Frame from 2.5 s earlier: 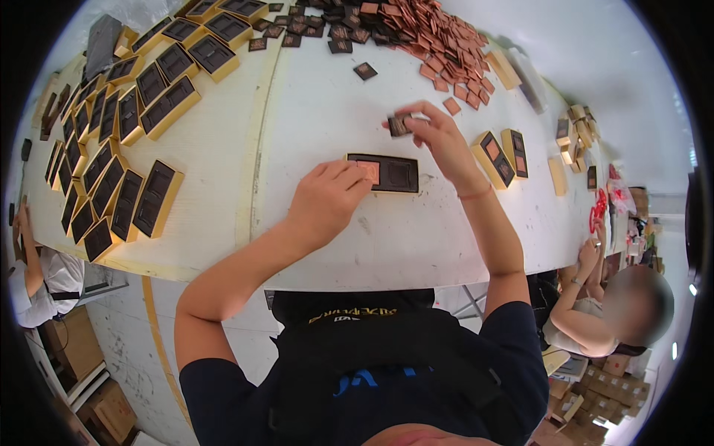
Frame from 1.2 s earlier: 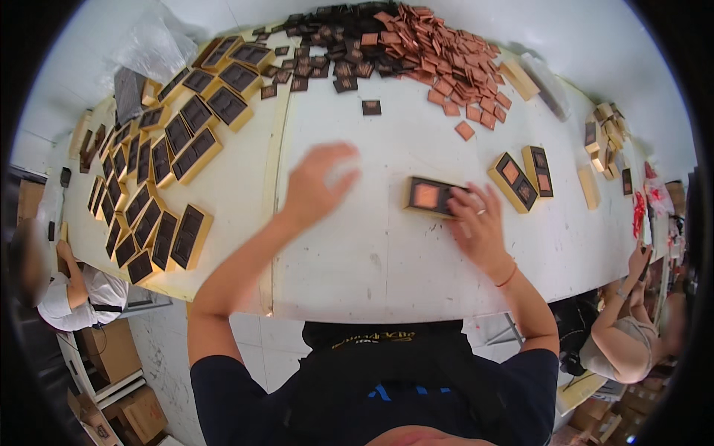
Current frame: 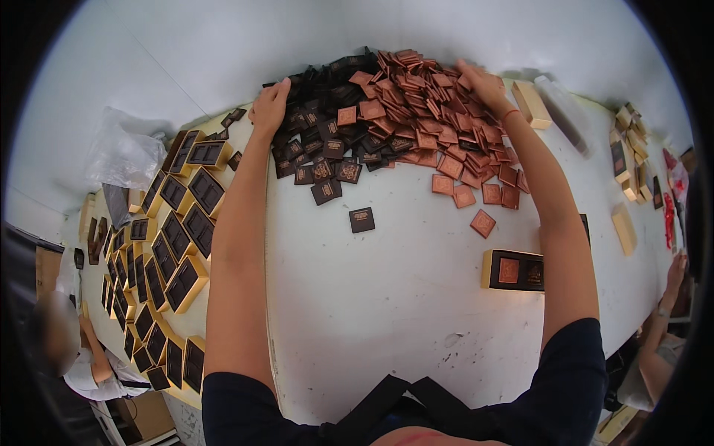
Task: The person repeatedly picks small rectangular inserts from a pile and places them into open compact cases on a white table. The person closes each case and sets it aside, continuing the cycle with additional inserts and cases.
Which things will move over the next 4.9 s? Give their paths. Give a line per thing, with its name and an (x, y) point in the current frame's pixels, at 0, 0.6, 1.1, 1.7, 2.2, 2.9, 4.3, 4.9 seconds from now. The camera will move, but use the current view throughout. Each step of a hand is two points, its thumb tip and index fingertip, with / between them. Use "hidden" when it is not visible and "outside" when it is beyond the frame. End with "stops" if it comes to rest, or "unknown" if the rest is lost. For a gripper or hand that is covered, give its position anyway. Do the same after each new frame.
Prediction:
gold box with black tray: (517, 271) (517, 271) (517, 271) (522, 286) (546, 247) (555, 243) stops
gold box with black tray: (194, 362) (194, 362) (194, 362) (194, 362) (194, 362) (196, 366) (410, 409) (412, 402)
pile of black square inserts: (318, 123) (328, 203) (313, 211) (313, 211) (323, 206) (322, 339) stops
pile of copper square inserts: (435, 117) (423, 175) (443, 182) stops
black square insert: (534, 273) (534, 273) (534, 273) (541, 278) (562, 251) (570, 246) stops
copper square insert: (509, 270) (509, 270) (509, 270) (516, 293) (540, 246) (551, 244) stops
black square insert: hidden hidden hidden hidden (380, 350) (402, 335) (391, 410) (396, 404)
copper square insert: hidden hidden hidden hidden hidden hidden (402, 359) (431, 423)
left hand: (287, 81)/(283, 83) (316, 134)/(317, 127) (245, 113)/(234, 112) (331, 356)/(302, 279) (382, 306)/(366, 241) (210, 367)/(180, 356) (400, 415)/(401, 414) (397, 410)/(404, 408)
right hand: (459, 65)/(459, 63) (385, 106)/(377, 95) (460, 79)/(463, 81) (506, 302)/(520, 239) (536, 260)/(552, 221) (413, 361)/(386, 347) (418, 340)/(409, 325) (447, 393)/(442, 377)

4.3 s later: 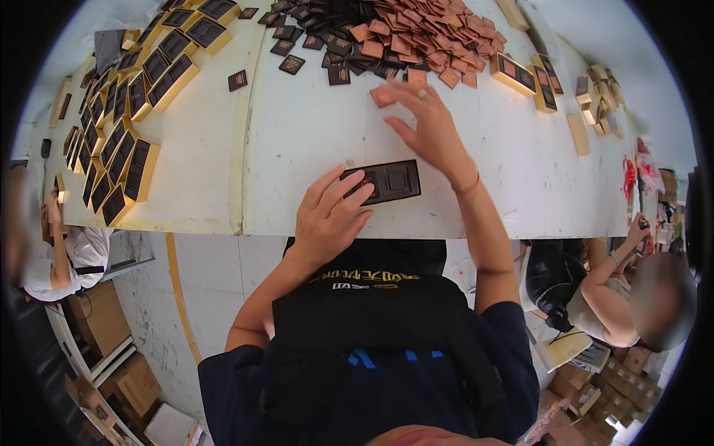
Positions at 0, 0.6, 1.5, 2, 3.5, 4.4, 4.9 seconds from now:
gold box with black tray: (379, 182) (381, 181) (375, 181) (380, 179) (521, 144) stops
gold box with black tray: (139, 169) (139, 169) (139, 169) (139, 169) (368, 170) (370, 169) (372, 185)
black square insert: (359, 185) (364, 185) (363, 184) (366, 184) (518, 135) stops
copper square insert: (383, 96) (408, 166) (389, 175) (394, 176) (532, 154) stops
black square insert: hidden hidden hidden hidden (357, 171) (355, 171) (367, 182)
copper square insert: hidden hidden hidden hidden hidden (391, 162) (401, 177)
left hand: (364, 210)/(370, 186) (361, 206)/(371, 190) (362, 206)/(367, 192) (365, 207)/(370, 194) (355, 196)/(350, 160) (349, 193)/(361, 175) (293, 177)/(285, 150)
right hand: (391, 116)/(386, 95) (418, 168)/(413, 150) (391, 182)/(385, 164) (394, 175)/(397, 165) (360, 174)/(364, 153) (397, 163)/(395, 156) (414, 195)/(405, 167)

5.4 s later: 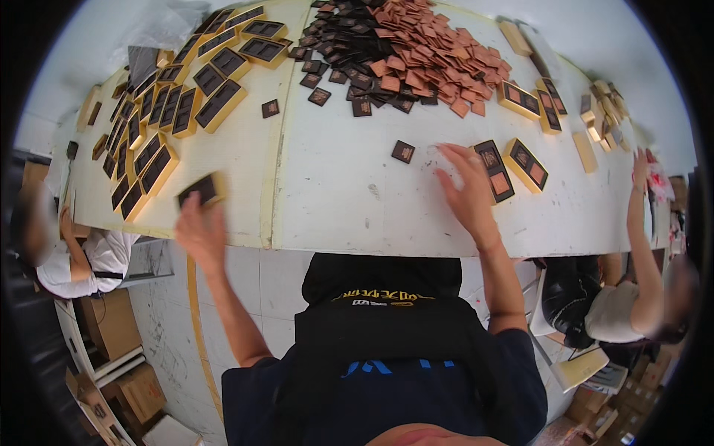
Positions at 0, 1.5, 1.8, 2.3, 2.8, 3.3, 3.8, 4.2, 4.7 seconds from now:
gold box with black tray: (201, 192) (387, 208) (386, 206) (386, 206) (384, 207) (472, 166) (479, 164) stops
gold box with black tray: (220, 105) (220, 105) (220, 105) (220, 105) (220, 105) (220, 105) (313, 178) (372, 189) (374, 189)
black square insert: (403, 152) (373, 211) (371, 210) (371, 210) (370, 212) (467, 160) (473, 153) stops
copper square insert: hidden hidden (426, 104) (405, 208) (396, 203) (485, 178) stops
black square insert: hidden hidden hidden (398, 126) (398, 126) (398, 126) (396, 133) (362, 193) (362, 195)
left hand: (217, 207)/(196, 191) (368, 233)/(371, 224) (365, 232)/(368, 222) (364, 231)/(369, 221) (366, 236)/(370, 225) (221, 127)/(207, 112) (298, 205)/(290, 183) (369, 213)/(347, 173) (360, 215)/(364, 205)
right hand: (438, 175)/(440, 147) (426, 101)/(425, 82) (431, 115)/(429, 96) (423, 218)/(410, 206) (407, 224)/(401, 207) (481, 192)/(484, 175) (400, 129)/(399, 114) (376, 193)/(373, 181) (390, 151)/(380, 137)

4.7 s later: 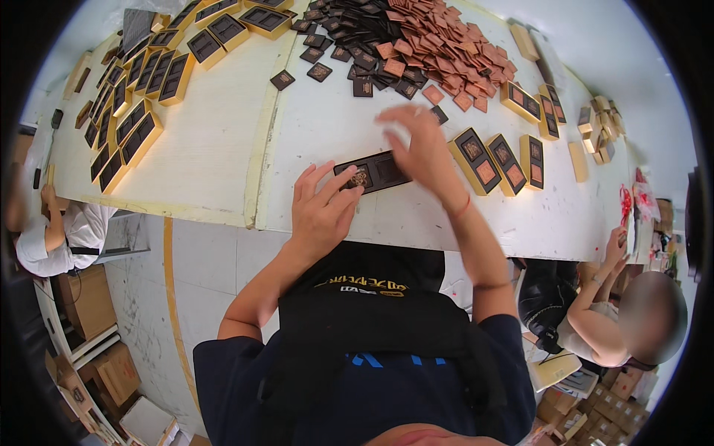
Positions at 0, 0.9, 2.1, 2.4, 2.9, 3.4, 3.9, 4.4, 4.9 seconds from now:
gold box with black tray: (532, 162) (532, 162) (532, 162) (532, 162) (565, 154) (572, 157) stops
gold box with black tray: (505, 164) (505, 164) (505, 164) (505, 164) (554, 150) (560, 151) stops
gold box with black tray: (475, 161) (475, 161) (475, 161) (475, 161) (542, 147) stops
gold box with black tray: (373, 173) (376, 183) (392, 186) (473, 170) (537, 171) stops
gold box with black tray: (175, 78) (175, 78) (175, 78) (175, 78) (175, 78) (175, 78) (175, 65) (246, 119) (393, 174)
black square insert: (358, 177) (362, 187) (374, 188) hidden hidden hidden (536, 156) stops
copper square insert: hidden (354, 147) (405, 186) (447, 182) (504, 178) (544, 177) stops
black square insert: (438, 115) (438, 115) (438, 115) (438, 115) (438, 115) (438, 115) (438, 115) (436, 121) (381, 170)
left hand: (353, 198)/(358, 189) (354, 210)/(361, 199) (361, 208)/(371, 197) (447, 178)/(460, 174) (529, 354)/(554, 345) (521, 341)/(559, 327) (206, 59)/(174, 46) (239, 141)/(231, 114) (380, 195)/(373, 124)
right hand: (390, 136)/(382, 120) (392, 154)/(385, 143) (397, 213)/(402, 190) (445, 184)/(468, 149) (490, 124)/(503, 103) (449, 131)/(462, 115) (433, 147)/(450, 130) (441, 122)/(436, 121) (393, 168)/(383, 157)

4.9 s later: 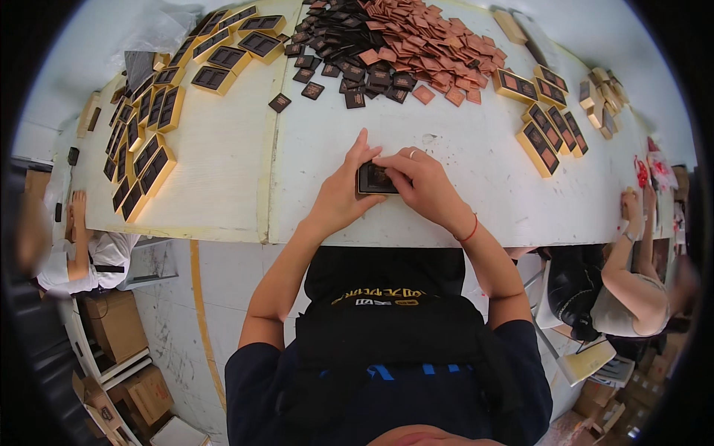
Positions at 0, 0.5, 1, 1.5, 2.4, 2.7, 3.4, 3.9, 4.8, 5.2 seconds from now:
gold box with black tray: (390, 178) (396, 176) (396, 177) (395, 177) (506, 157) (515, 153) stops
gold box with black tray: (156, 171) (156, 171) (156, 171) (156, 171) (158, 178) (266, 170) (372, 183) (382, 185) (379, 184) (403, 190)
black square insert: (378, 176) (381, 175) (381, 176) (380, 175) (500, 149) (507, 144) stops
copper square insert: (423, 95) (426, 94) (425, 149) (411, 174) (519, 167) (525, 161) stops
black square insert: hidden hidden hidden hidden hidden hidden (363, 186) (365, 191) (367, 188) (399, 190)
copper square insert: hidden hidden hidden hidden hidden hidden hidden hidden (396, 183) (425, 191)
left hand: (384, 201)/(365, 134) (380, 211)/(388, 189) (382, 211)/(387, 192) (382, 208)/(387, 189) (170, 196)/(149, 188) (260, 197)/(251, 182) (365, 209)/(341, 163) (359, 211)/(363, 191) (360, 212)/(364, 191) (207, 194)/(182, 184)
right hand: (391, 173)/(380, 164) (420, 103)/(424, 94) (432, 146)/(417, 135) (416, 175)/(403, 164) (519, 179)/(521, 161) (393, 139)/(386, 115) (370, 190)/(371, 177) (432, 134)/(434, 120) (409, 181)/(403, 170) (432, 207)/(424, 185)

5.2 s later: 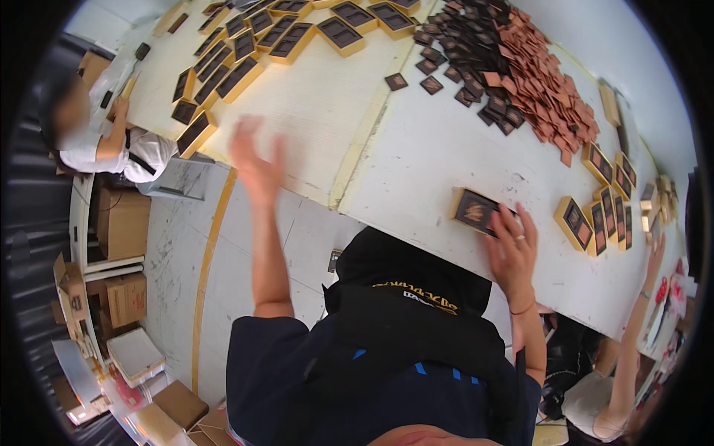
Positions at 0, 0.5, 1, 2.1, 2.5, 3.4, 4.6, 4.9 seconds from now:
gold box with black tray: (482, 213) (561, 217) stops
gold box with black tray: (196, 134) (300, 132) (476, 238) (483, 232) (481, 229) (475, 224) hidden hidden
gold box with black tray: (239, 78) (239, 78) (239, 78) (239, 78) (239, 78) (239, 78) (273, 85) (439, 169)
black square insert: (474, 211) (562, 202) (562, 202) (562, 202) (562, 202) (562, 202) hidden hidden
copper square insert: (499, 222) (563, 229) (563, 229) (563, 229) (563, 229) (563, 229) hidden hidden
black square insert: hidden hidden (513, 168) (448, 223) (451, 221) (450, 222) hidden hidden
copper square insert: hidden hidden hidden hidden (567, 130) (477, 225) hidden hidden
left hand: (280, 138)/(259, 118) (294, 149)/(281, 126) (448, 246)/(467, 217) (436, 239)/(450, 224) (438, 237)/(452, 222) (438, 239)/(451, 223) (265, 107)/(251, 98) (402, 189)/(398, 168)
right hand: (494, 237)/(497, 215) (504, 159)/(511, 139) (513, 169)/(517, 163) (552, 158)/(555, 146) (558, 136)/(560, 133) (463, 265)/(471, 227) (511, 181)/(520, 154) (511, 161)/(514, 146)

